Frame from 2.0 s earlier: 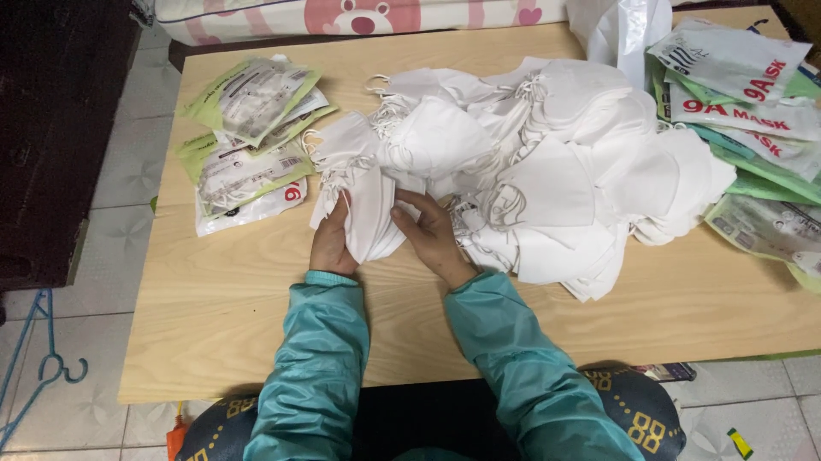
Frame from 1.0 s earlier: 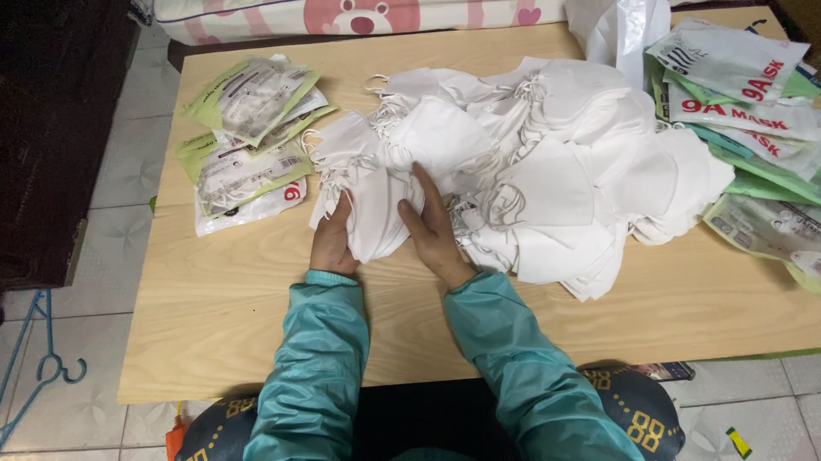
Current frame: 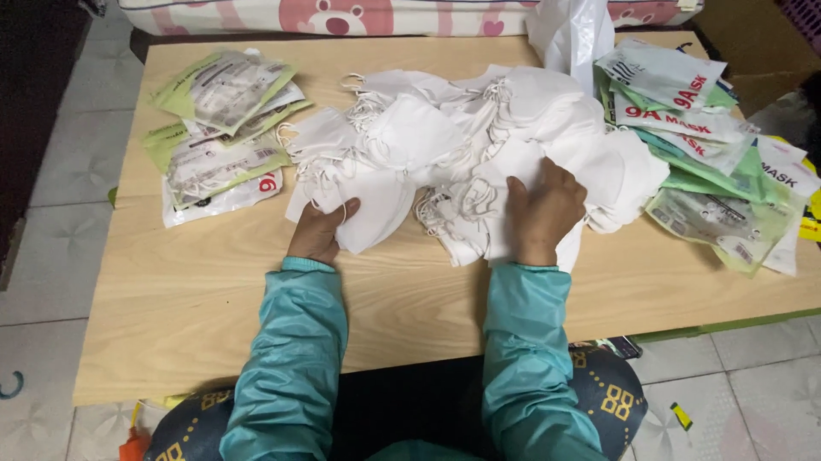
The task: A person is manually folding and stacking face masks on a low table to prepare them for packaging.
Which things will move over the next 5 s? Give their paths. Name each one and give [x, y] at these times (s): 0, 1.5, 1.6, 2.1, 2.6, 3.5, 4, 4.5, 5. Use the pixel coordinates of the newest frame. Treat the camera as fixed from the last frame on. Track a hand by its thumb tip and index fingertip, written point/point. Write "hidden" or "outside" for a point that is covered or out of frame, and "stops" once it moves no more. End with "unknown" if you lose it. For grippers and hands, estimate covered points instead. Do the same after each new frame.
stack of white face masks: [363, 202] [372, 201] [369, 206] [376, 227] [385, 231] [369, 209] [364, 203] [261, 155] [367, 210]
green and clear mask pouch: [718, 225] [718, 225] [718, 225] [718, 225] [718, 225] [718, 225] [727, 216] [394, 218] [332, 272]
white folded face mask: [516, 177] [377, 192] [375, 198] hidden hidden hidden hidden hidden hidden
left hand: [359, 205]/[346, 183] [345, 195]/[345, 183] [358, 212]/[347, 184] [365, 261]/[364, 197] [384, 273]/[379, 211] [370, 228]/[361, 208] [368, 215]/[352, 203] [270, 176]/[246, 149] [362, 234]/[331, 217]
right hand: [511, 184]/[545, 164] [398, 221]/[401, 223] [389, 223]/[400, 224] [376, 263]/[404, 214] [366, 264]/[401, 215] [667, 207]/[669, 212] [622, 186]/[661, 195] [309, 292]/[343, 245] [362, 229]/[372, 201]

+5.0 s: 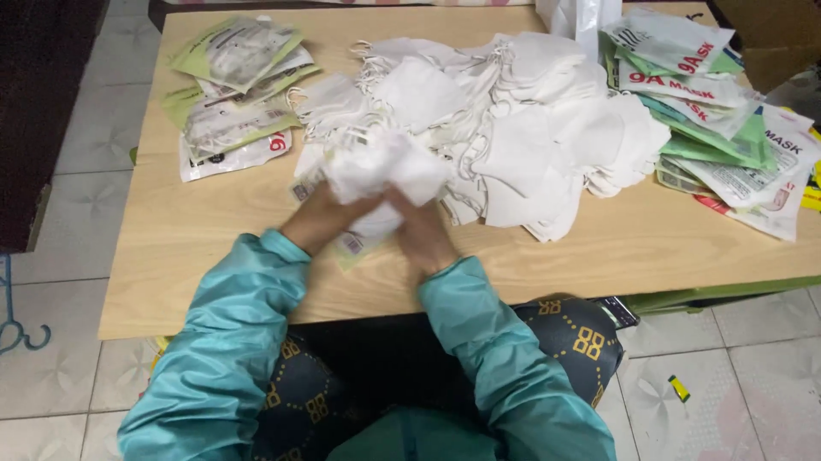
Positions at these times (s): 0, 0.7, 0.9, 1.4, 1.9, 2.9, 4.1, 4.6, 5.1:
stack of white face masks: [387, 173] [413, 202] [407, 209] [415, 198] [382, 221] [386, 242] [386, 223] [369, 197] hidden
green and clear mask pouch: [353, 230] [324, 223] [300, 253] [290, 250] [310, 227] [304, 175] [392, 219] [375, 201] [226, 115]
left hand: [382, 193]/[353, 180] [350, 187]/[346, 178] [345, 195]/[334, 188] [347, 237]/[331, 234] [345, 212]/[338, 203] [373, 205]/[372, 190] [390, 212]/[369, 188] [352, 214]/[333, 185] [264, 171]/[238, 122]
right hand: [383, 190]/[392, 166] [418, 194]/[433, 186] [406, 211]/[415, 198] [424, 198]/[424, 182] [386, 218]/[386, 202] [370, 225]/[377, 213] [393, 229]/[399, 208] [395, 223]/[406, 204] [388, 222]/[387, 214]

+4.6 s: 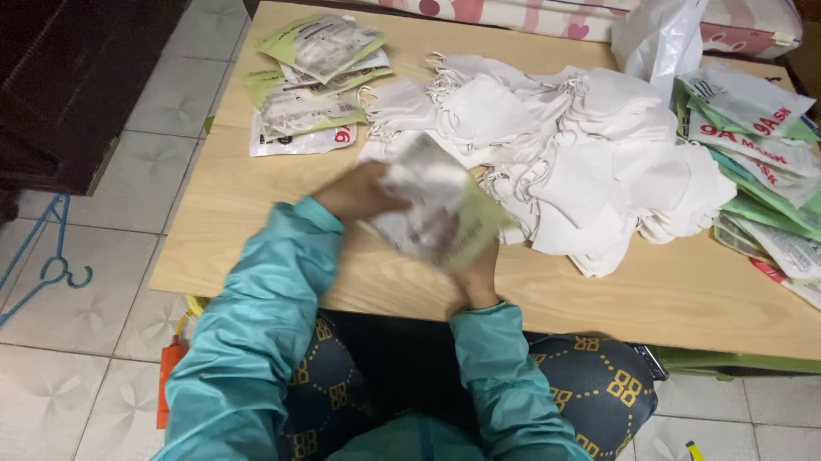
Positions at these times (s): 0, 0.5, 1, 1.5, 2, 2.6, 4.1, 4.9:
green and clear mask pouch: [434, 207] [302, 102] stops
stack of white face masks: hidden hidden hidden [575, 211] [472, 234] [433, 181] [446, 204] [437, 201]
white folded face mask: hidden hidden hidden hidden hidden hidden [568, 199] [576, 165]
left hand: [406, 216]/[390, 185] [324, 160]/[310, 111] [403, 184]/[411, 136] [442, 222]/[449, 191] [456, 239]/[456, 198] [408, 173]/[411, 162] [427, 192]/[431, 180] [410, 191]/[425, 171]
right hand: [444, 232]/[457, 216] [435, 230]/[435, 222] [527, 167]/[534, 156] [590, 195]/[614, 180] [490, 225]/[491, 215] [473, 253]/[486, 217] [541, 189]/[540, 187] [589, 170]/[612, 149]

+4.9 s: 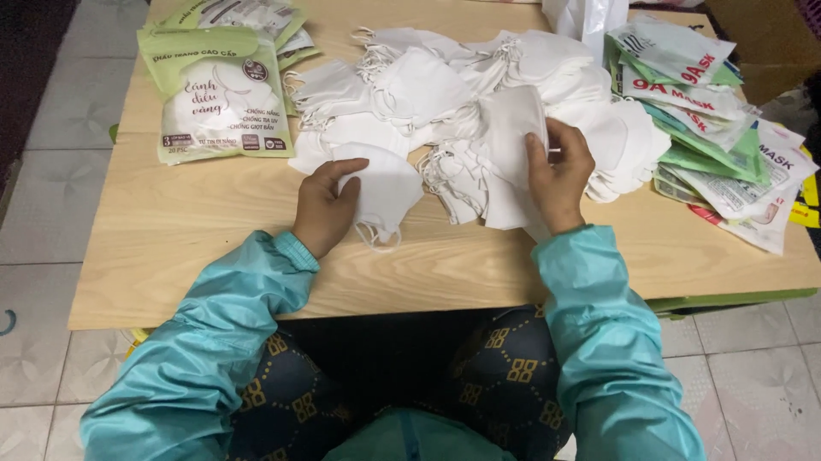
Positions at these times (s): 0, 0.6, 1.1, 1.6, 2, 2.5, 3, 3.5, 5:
stack of white face masks: [382, 190] [405, 226] [403, 221] [388, 206] [396, 218] [386, 210] [384, 210] [370, 212] [395, 233]
white folded face mask: [516, 134] [410, 220] [409, 213] hidden hidden hidden hidden hidden hidden
white folded face mask: hidden hidden hidden [464, 160] [402, 214] hidden hidden hidden hidden
white folded face mask: hidden hidden hidden hidden hidden [520, 185] [475, 192] [431, 212] [409, 239]
left hand: [352, 182]/[365, 159] [371, 179]/[378, 175] [370, 184]/[373, 181] [359, 184]/[360, 165] [367, 181]/[378, 179] [361, 188]/[368, 154] [365, 179]/[372, 174] [362, 176]/[366, 176] [368, 169]/[391, 189]
right hand: [529, 138]/[548, 114] [447, 191]/[450, 169] [463, 184]/[459, 169] [507, 160]/[499, 151] [439, 197]/[432, 191] [529, 183]/[561, 148] [480, 190]/[476, 184] [461, 208]/[452, 180] [442, 218]/[438, 214]

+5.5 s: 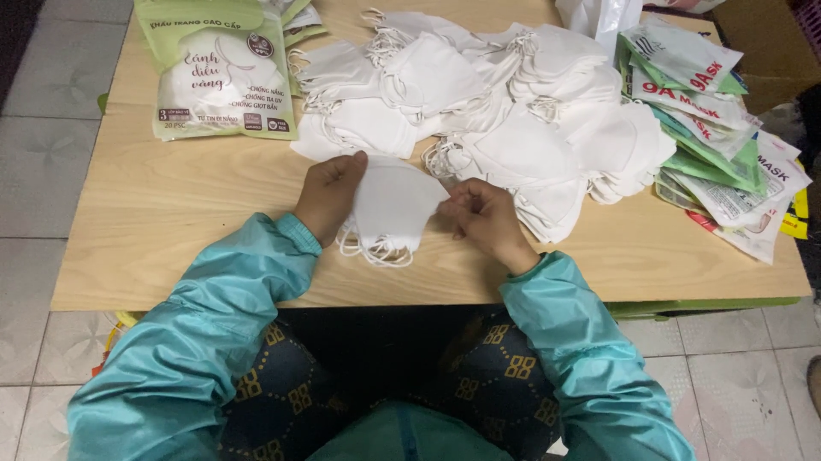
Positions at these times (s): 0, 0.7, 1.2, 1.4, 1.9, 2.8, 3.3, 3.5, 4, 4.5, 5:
stack of white face masks: [391, 207] [395, 216] [400, 226] [397, 223] [390, 214] [390, 209] [385, 201] [386, 200] [399, 209] [388, 204] [382, 199]
white folded face mask: hidden hidden hidden hidden hidden [495, 171] [496, 186] [510, 163] [409, 203] hidden hidden
left hand: [360, 157]/[371, 170] [368, 162]/[377, 174] [388, 180]/[387, 184] [370, 168]/[377, 178] [378, 197]/[374, 156] [371, 178]/[370, 170] [358, 173]/[360, 161] [355, 177]/[357, 136] [387, 188]/[379, 177] [360, 182]/[370, 154] [352, 180]/[368, 167]
right hand: [443, 208]/[447, 196] [440, 209]/[444, 198] [451, 200]/[452, 194] [496, 176]/[500, 163] [533, 162]/[530, 150] [478, 200]/[493, 162] [509, 200]/[528, 159] [527, 173]/[546, 147] [435, 213]/[446, 209] [499, 180]/[495, 153] [518, 154]/[513, 148]

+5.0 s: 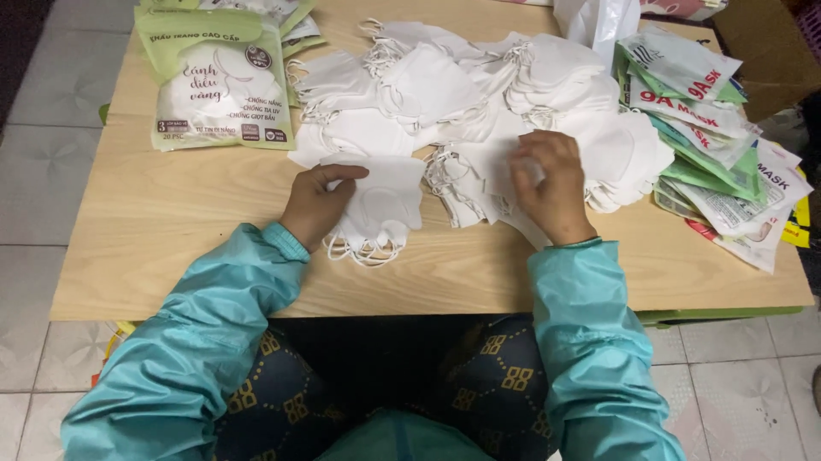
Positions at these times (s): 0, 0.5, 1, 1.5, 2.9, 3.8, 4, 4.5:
stack of white face masks: [381, 205] [378, 204] [413, 252] [401, 232] [393, 194] [410, 231] [409, 236] [392, 193]
white folded face mask: [500, 169] [487, 173] [423, 248] hidden hidden hidden hidden hidden
left hand: [351, 186]/[367, 173] [355, 179]/[366, 173] [402, 230]/[396, 220] [377, 209]/[373, 207] [330, 190]/[362, 183] [411, 283]/[419, 200] [417, 281]/[417, 195] [380, 198]/[377, 187]
right hand: [518, 158]/[514, 153] [508, 161]/[499, 151] [434, 204]/[431, 187] [515, 178]/[511, 163] [432, 213]/[436, 188] [413, 247]/[415, 210] [422, 245]/[418, 211] [435, 208]/[447, 168]

